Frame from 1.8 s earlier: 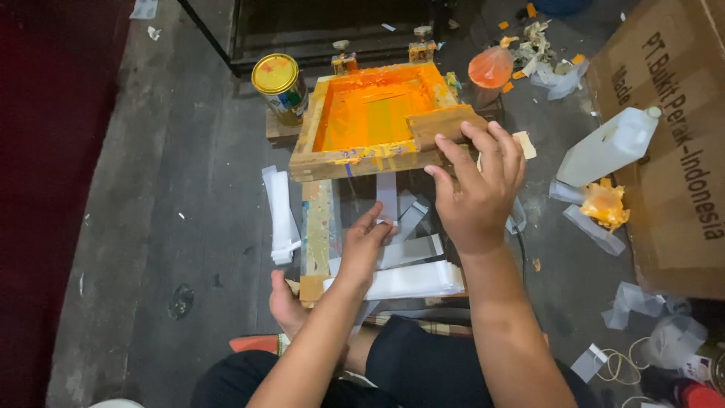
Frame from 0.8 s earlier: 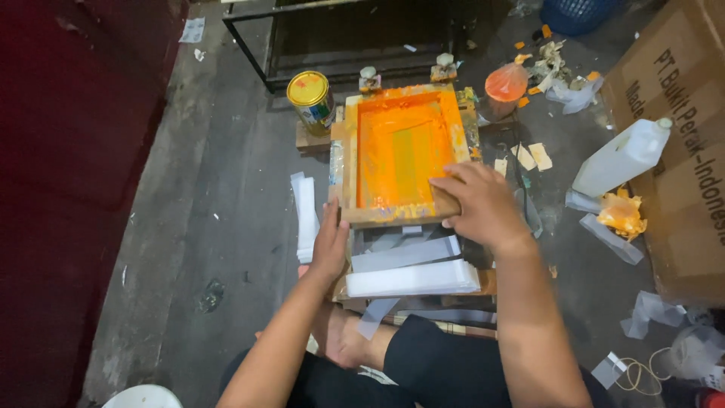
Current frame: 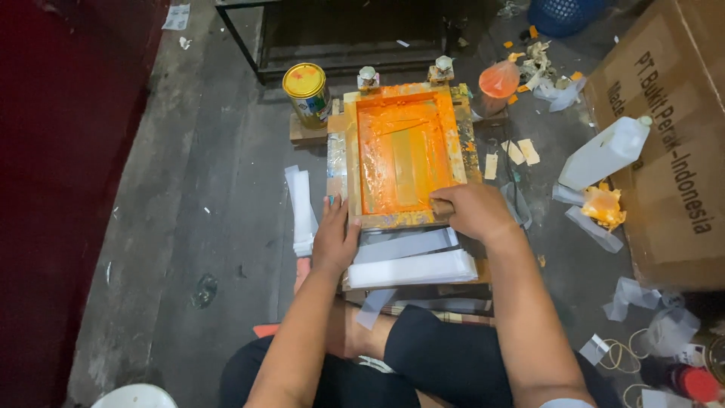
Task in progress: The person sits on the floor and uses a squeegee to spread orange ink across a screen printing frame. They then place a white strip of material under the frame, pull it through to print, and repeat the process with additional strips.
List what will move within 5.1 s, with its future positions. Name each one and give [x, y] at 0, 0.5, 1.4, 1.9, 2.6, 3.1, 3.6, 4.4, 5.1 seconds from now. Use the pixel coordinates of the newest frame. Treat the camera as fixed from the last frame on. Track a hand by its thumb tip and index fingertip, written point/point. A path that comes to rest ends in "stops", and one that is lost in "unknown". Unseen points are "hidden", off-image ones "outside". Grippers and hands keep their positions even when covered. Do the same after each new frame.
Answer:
wooden squeegee: [451, 205] [409, 145] [418, 165] [416, 172] [407, 143] [411, 200] [411, 136] [417, 195] [411, 200]
right hand: [458, 216]/[436, 197] [411, 162]/[393, 145] [420, 173]/[409, 166] [416, 180]/[397, 158] [412, 160]/[390, 141] [416, 209]/[392, 195] [411, 150]/[396, 140] [417, 197]/[404, 189] [412, 213]/[398, 195]

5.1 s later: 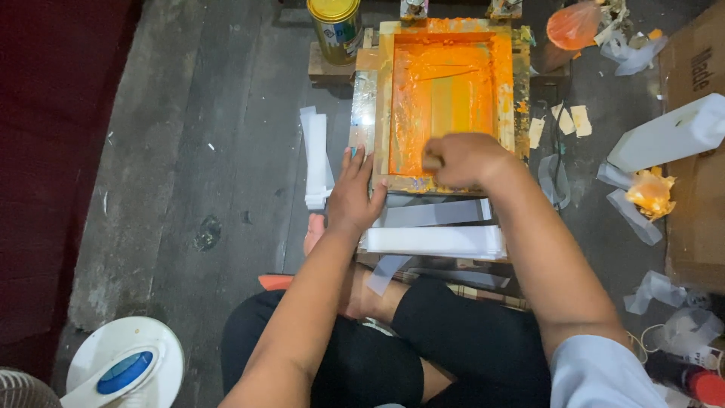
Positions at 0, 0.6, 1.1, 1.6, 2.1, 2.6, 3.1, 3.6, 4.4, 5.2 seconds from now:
wooden screen printing frame with orange ink: [444, 104] [444, 104] [444, 104] [449, 106] [444, 112] [446, 100] [452, 101] [454, 96] [460, 104] [464, 111]
wooden squeegee: [446, 161] [452, 96] [463, 195] [518, 193] [527, 183] [554, 185] [587, 198] [606, 199] [582, 192] [565, 212]
translucent white strip: hidden hidden hidden hidden hidden [458, 207] [458, 207] [453, 198] [492, 274] [537, 290]
left hand: [385, 181]/[371, 155] [386, 179]/[372, 153] [387, 178]/[373, 151] [378, 174]/[375, 153] [369, 173]/[370, 153] [359, 177]/[363, 157] [433, 194]/[428, 184] [425, 197]/[429, 190] [411, 233]/[420, 230] [388, 229]/[381, 215]
right hand: [446, 176]/[430, 153] [440, 113]/[430, 94] [464, 185]/[447, 164] [500, 196]/[487, 173] [488, 200]/[489, 162] [498, 187]/[511, 155] [511, 169]/[538, 141] [513, 165]/[543, 136] [502, 178]/[516, 145] [462, 201]/[474, 173]

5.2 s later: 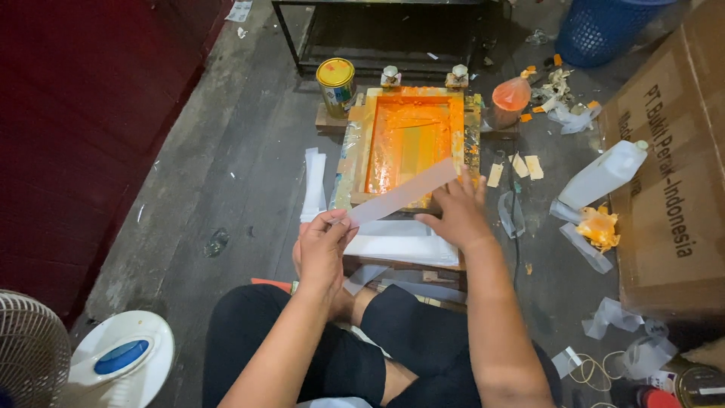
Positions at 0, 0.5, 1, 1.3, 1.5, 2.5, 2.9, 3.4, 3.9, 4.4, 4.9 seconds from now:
translucent white strip: [401, 194] [414, 201] [408, 202] [396, 204] [395, 204] [403, 194] [411, 203] [414, 213] [420, 220] [365, 239] [324, 191]
left hand: [349, 220]/[345, 211] [367, 227]/[361, 216] [357, 227]/[351, 218] [347, 225]/[340, 216] [347, 224]/[340, 215] [354, 231]/[353, 221] [359, 230]/[356, 219] [371, 232]/[361, 210] [359, 242]/[348, 220] [323, 251]/[320, 236] [291, 212]/[288, 205]
right hand: [417, 217]/[429, 197] [382, 217]/[373, 200] [419, 195]/[410, 181] [441, 183]/[429, 171] [449, 180]/[437, 169] [451, 177]/[449, 170] [445, 177]/[452, 156] [361, 226]/[358, 203] [432, 206]/[428, 191] [398, 222]/[389, 205] [362, 180]/[363, 170]

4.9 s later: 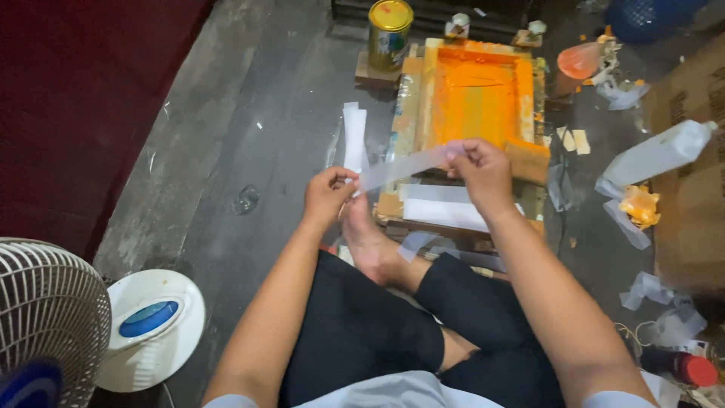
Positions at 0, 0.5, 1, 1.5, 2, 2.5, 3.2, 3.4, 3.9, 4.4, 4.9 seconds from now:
translucent white strip: [408, 165] [369, 133] [363, 134] [364, 141] [364, 151] stops
translucent white strip: [442, 194] [442, 194] [442, 194] [442, 194] [442, 194] [442, 194] [458, 201] [457, 201] [457, 198] stops
left hand: [358, 185]/[354, 177] [352, 183]/[354, 174] [361, 173]/[358, 167] [366, 167]/[357, 164] [397, 182]/[394, 158] [429, 215]/[420, 194] [423, 200]/[420, 189] [421, 201]/[418, 190] [416, 202]/[414, 184] [406, 199]/[408, 194] [405, 194]/[403, 188]
right hand: [451, 157]/[452, 146] [385, 102]/[382, 87] [380, 102]/[372, 98] [360, 122]/[364, 85] [479, 183]/[505, 141] [527, 200]/[532, 187] [512, 209]/[511, 209] [510, 208]/[509, 205] [510, 197]/[508, 192] [524, 189]/[527, 183] [518, 189]/[519, 175]

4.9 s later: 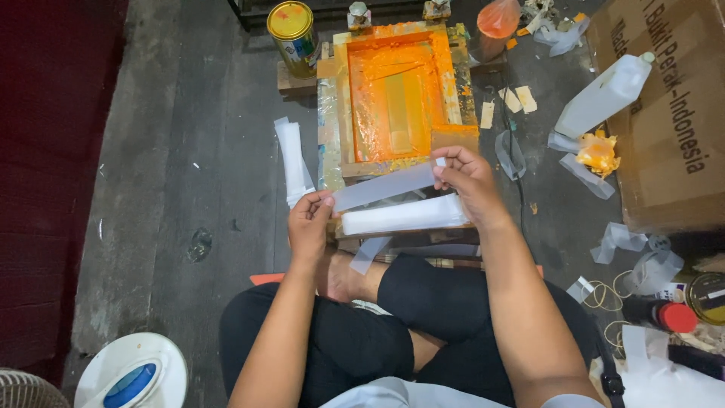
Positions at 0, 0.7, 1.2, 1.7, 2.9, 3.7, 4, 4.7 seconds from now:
translucent white strip: [387, 186] [366, 209] [380, 174] [401, 173] [405, 187] [391, 181] [391, 181] [398, 184]
left hand: [331, 201]/[329, 194] [326, 199]/[324, 191] [386, 238]/[375, 209] [377, 227]/[375, 225] [359, 223]/[358, 220] [339, 204]/[337, 198] [337, 207]/[338, 200] [342, 215]/[345, 212]
right hand: [433, 170]/[434, 153] [406, 218]/[400, 212] [382, 203]/[384, 201] [388, 201]/[387, 190] [450, 159]/[453, 157] [444, 165]/[446, 157] [444, 166]/[445, 160] [454, 160]/[450, 154]

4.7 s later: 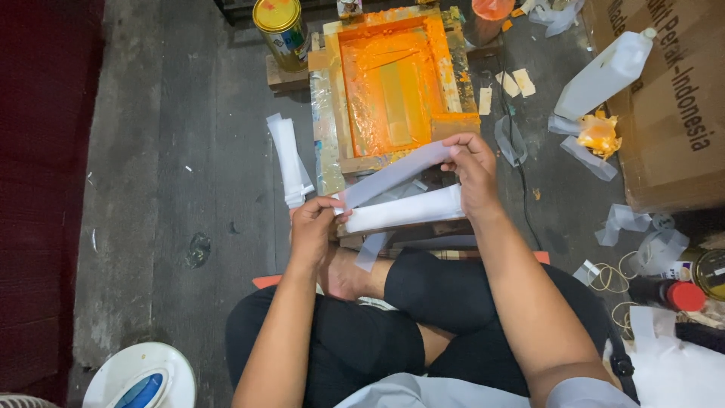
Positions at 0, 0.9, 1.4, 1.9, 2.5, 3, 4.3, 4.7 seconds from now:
wooden screen printing frame with orange ink: [394, 91] [394, 91] [394, 91] [394, 91] [394, 91] [394, 91] [394, 43] [398, 45]
wooden squeegee: [455, 130] [455, 130] [455, 130] [455, 130] [455, 130] [453, 128] [489, 41] [490, 44]
translucent white strip: [394, 176] [400, 180] [426, 195] [421, 191] [394, 182] [373, 170] [398, 126] [406, 125]
left hand: [338, 211]/[341, 207] [344, 209]/[341, 195] [367, 216]/[364, 202] [363, 217]/[362, 202] [345, 209]/[344, 192] [331, 202]/[327, 189] [402, 178]/[386, 153] [416, 167]/[400, 149]
right hand: [451, 148]/[446, 142] [432, 156]/[428, 143] [376, 210]/[372, 193] [387, 198]/[384, 186] [438, 151]/[440, 142] [438, 169]/[433, 103] [460, 82]/[462, 47] [458, 87]/[463, 51]

